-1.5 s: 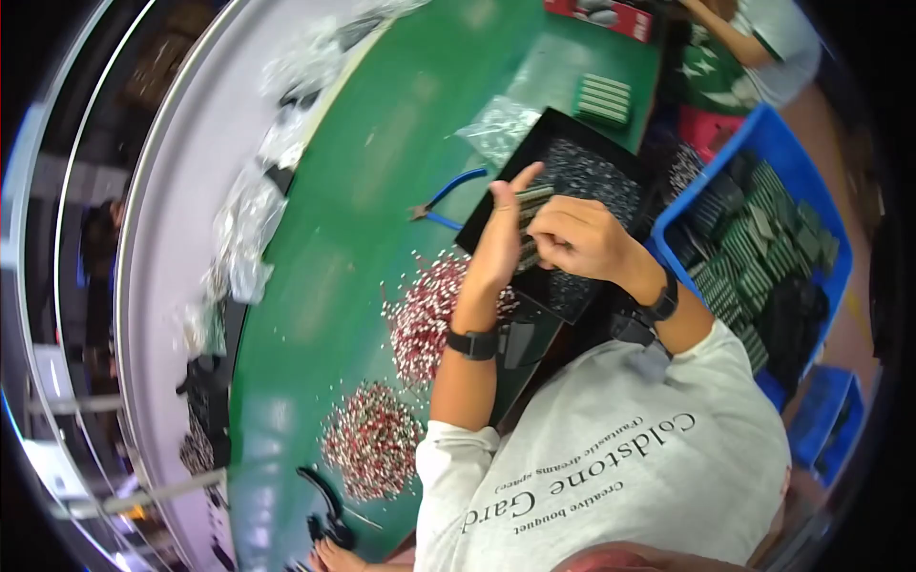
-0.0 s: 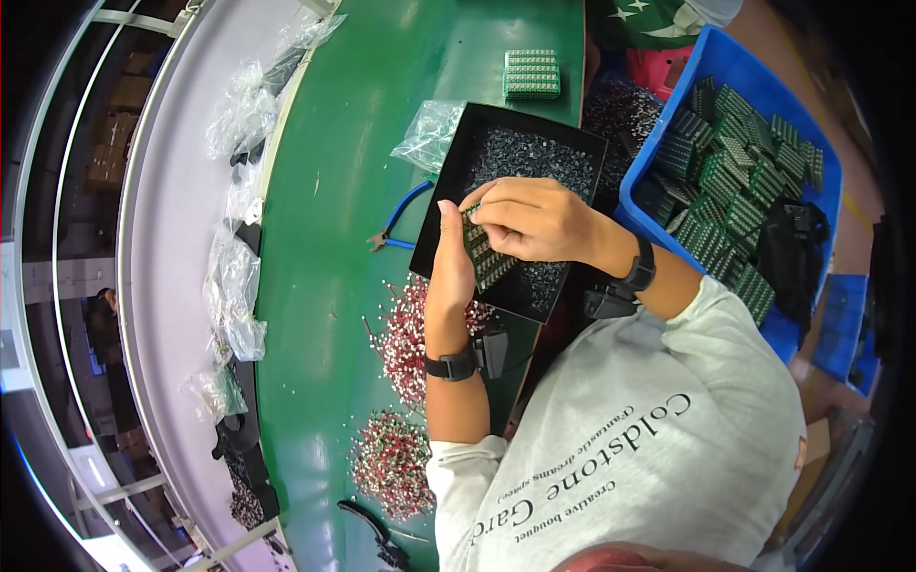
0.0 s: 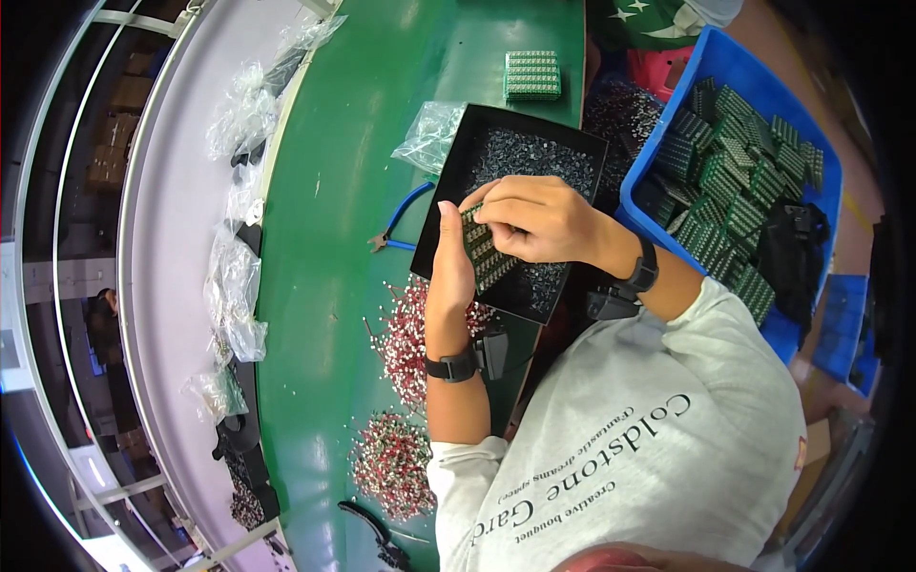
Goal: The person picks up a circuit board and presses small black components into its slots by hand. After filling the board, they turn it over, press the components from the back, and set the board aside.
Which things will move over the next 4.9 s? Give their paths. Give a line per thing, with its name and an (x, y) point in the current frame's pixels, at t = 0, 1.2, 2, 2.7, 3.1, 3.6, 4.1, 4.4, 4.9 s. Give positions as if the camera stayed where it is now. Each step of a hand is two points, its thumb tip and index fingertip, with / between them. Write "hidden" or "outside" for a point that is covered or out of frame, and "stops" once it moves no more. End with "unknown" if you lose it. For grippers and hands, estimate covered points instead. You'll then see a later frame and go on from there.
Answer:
left hand: (436, 199)/(496, 187) (418, 202)/(481, 182) (412, 203)/(473, 178) (409, 206)/(466, 175) (411, 203)/(463, 176) (417, 201)/(467, 176) (413, 202)/(465, 175) (421, 201)/(469, 171) (422, 200)/(471, 175)
right hand: (498, 221)/(492, 221) (498, 228)/(494, 222) (513, 220)/(509, 208) (506, 208)/(497, 193) (520, 201)/(514, 193) (509, 207)/(503, 199) (509, 206)/(500, 196) (485, 227)/(475, 210) (498, 209)/(492, 201)

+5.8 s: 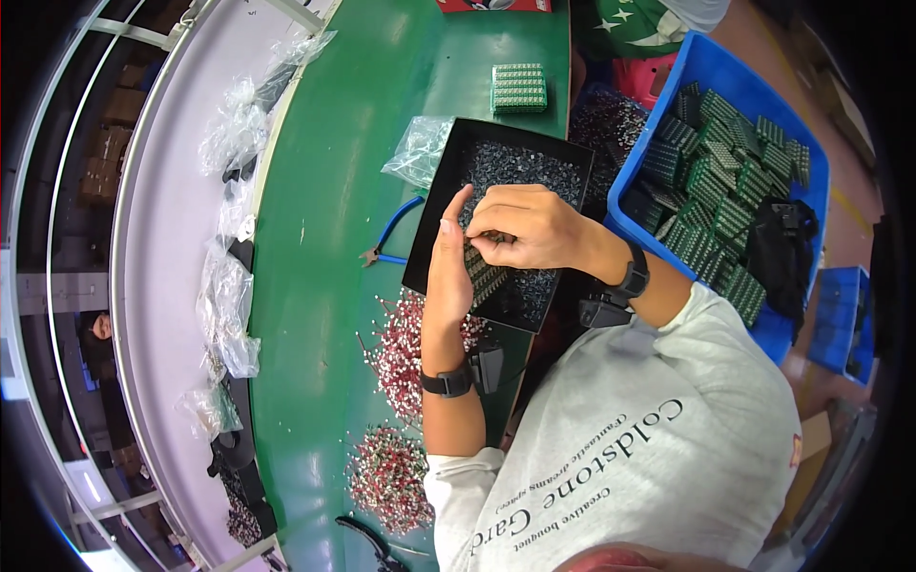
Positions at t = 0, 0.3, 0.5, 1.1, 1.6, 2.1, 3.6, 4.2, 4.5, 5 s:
green circuit board panel: (479, 267) (473, 254) (481, 262) (458, 248) stops
left hand: (437, 215)/(468, 186) (415, 217)/(466, 184) (426, 221)/(475, 190) (402, 218)/(456, 192) (374, 221)/(448, 187) (382, 218)/(456, 191) (395, 209)/(457, 191) stops
right hand: (481, 234)/(481, 231) (504, 220)/(495, 207) (471, 247)/(467, 230) (497, 216)/(491, 212) (497, 237)/(490, 229) (493, 251)/(493, 244) (482, 268)/(475, 260) (485, 263)/(481, 260) stops

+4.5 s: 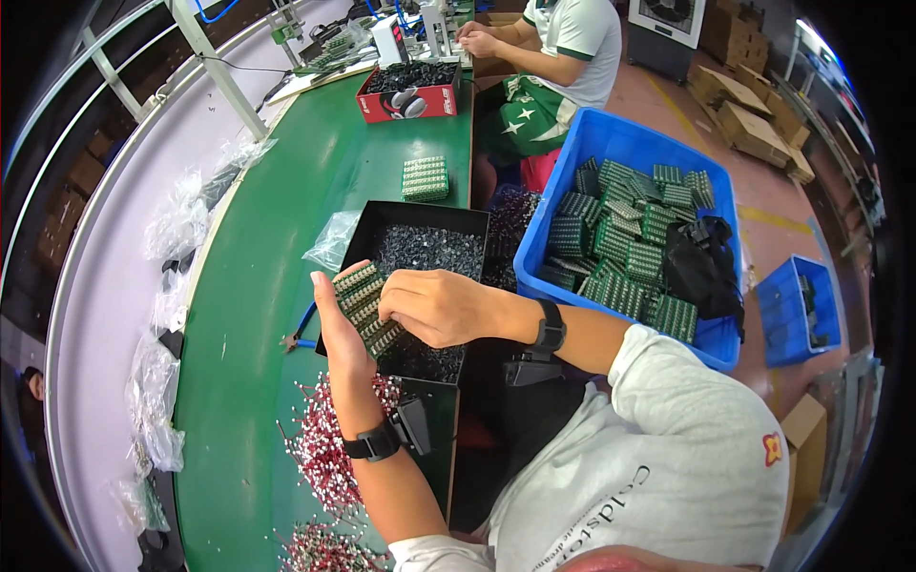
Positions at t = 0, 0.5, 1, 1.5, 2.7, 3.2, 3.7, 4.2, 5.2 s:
left hand: (310, 274)/(364, 265) (311, 275)/(364, 268) (316, 274)/(366, 267) (315, 274)/(366, 266) (302, 278)/(362, 262) (309, 276)/(365, 263) (323, 268)/(378, 269) (321, 268)/(380, 268) (330, 267)/(384, 267)
right hand: (396, 323)/(390, 317) (393, 327)/(389, 318) (394, 331)/(394, 321) (393, 329)/(392, 319) (380, 339)/(374, 331) (376, 342)/(369, 331) (380, 335)/(373, 329) (407, 310)/(400, 304) (408, 339)/(404, 334)

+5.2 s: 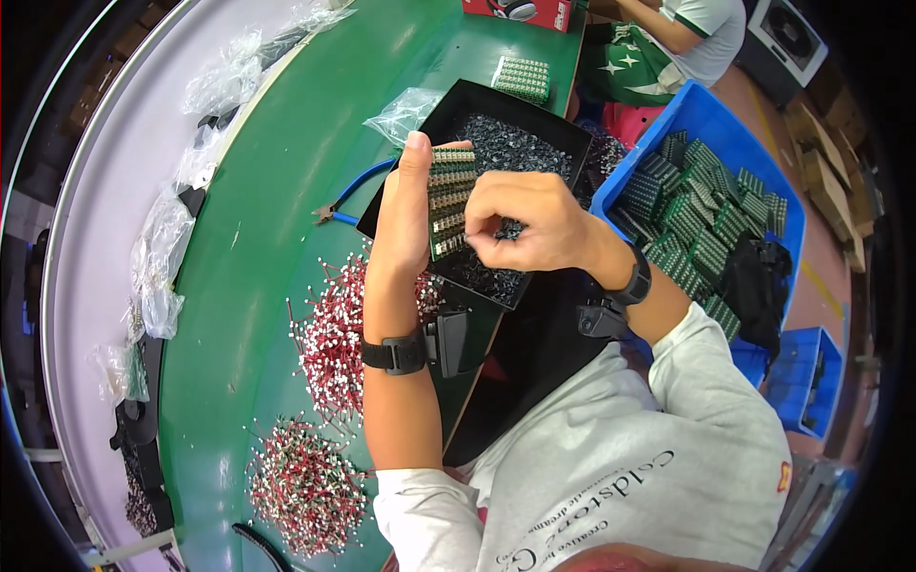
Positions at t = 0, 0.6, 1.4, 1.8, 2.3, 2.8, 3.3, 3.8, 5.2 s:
green circuit board panel: (451, 202) (448, 201) (443, 198) (446, 199) (440, 198) (444, 184) (438, 173) (442, 165) (445, 173)
left hand: (410, 131)/(466, 152) (401, 128)/(464, 146) (390, 127)/(456, 141) (387, 128)/(461, 142) (368, 130)/(457, 139) (372, 132)/(433, 132) (406, 145)/(431, 118) (469, 170)/(460, 136) (498, 198)/(472, 144)
right hand: (477, 240)/(478, 232) (484, 236)/(476, 227) (479, 239)/(477, 224) (498, 222)/(495, 212) (501, 225)/(495, 208) (467, 238)/(463, 181) (474, 166)/(455, 137) (469, 136)/(463, 115) (470, 146)/(465, 133)

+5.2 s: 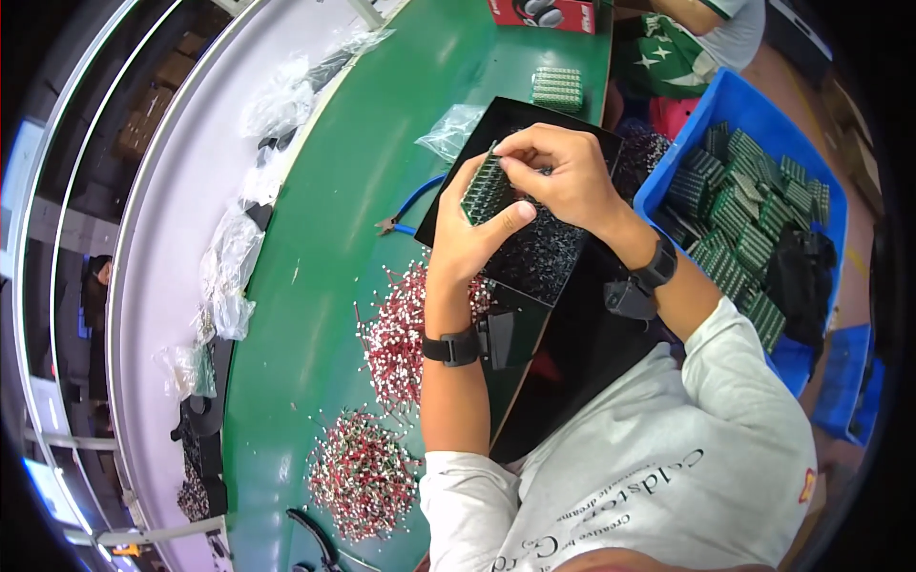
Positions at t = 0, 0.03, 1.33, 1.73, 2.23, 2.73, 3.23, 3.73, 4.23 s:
left hand: (534, 209)/(511, 161) (534, 211)/(510, 162) (535, 222)/(500, 162) (538, 222)/(505, 161) (536, 219)/(499, 158) (541, 224)/(503, 155) (539, 224)/(496, 152) (542, 231)/(501, 155) (547, 245)/(524, 174)
right hand: (508, 163)/(502, 152) (507, 163)/(502, 152) (503, 176)/(496, 166) (504, 174)/(500, 164) (511, 177)/(508, 161) (505, 176)/(499, 167) (503, 179)/(503, 168) (508, 180)/(507, 171) (520, 199)/(503, 190)

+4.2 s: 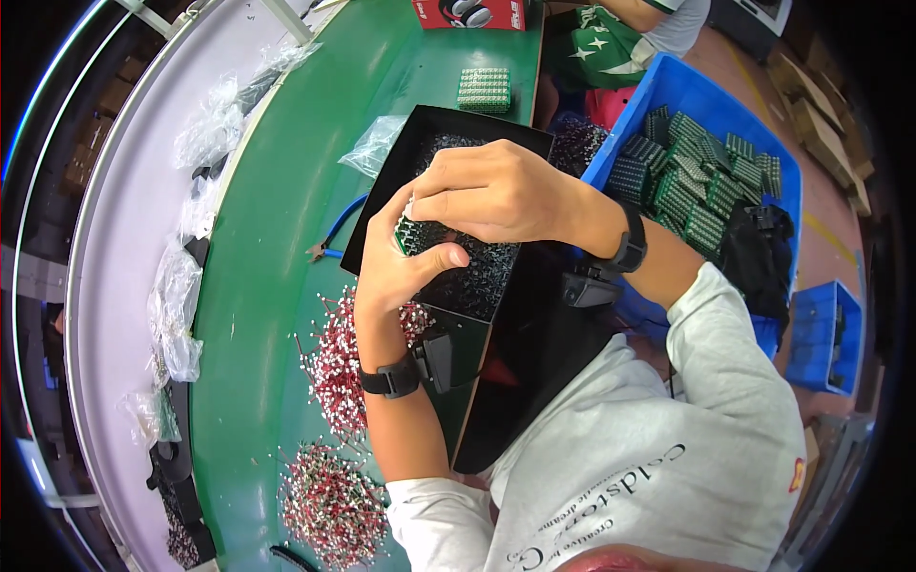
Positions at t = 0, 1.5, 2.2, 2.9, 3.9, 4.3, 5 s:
green circuit board panel: (414, 222) (402, 206) (408, 208) (418, 208) (420, 209) (414, 207) (406, 209)
left hand: (476, 259)/(446, 184) (466, 251)/(417, 170) (470, 249)/(419, 169) (480, 258)/(428, 170) (485, 262)/(430, 171) (476, 260)/(427, 170) (454, 258)/(422, 171)
right hand: (442, 213)/(420, 208) (470, 231)/(439, 230) (462, 219)/(421, 206) (462, 215)/(438, 210) (456, 228)/(438, 221) (466, 212)/(466, 205) (447, 246)/(410, 231)

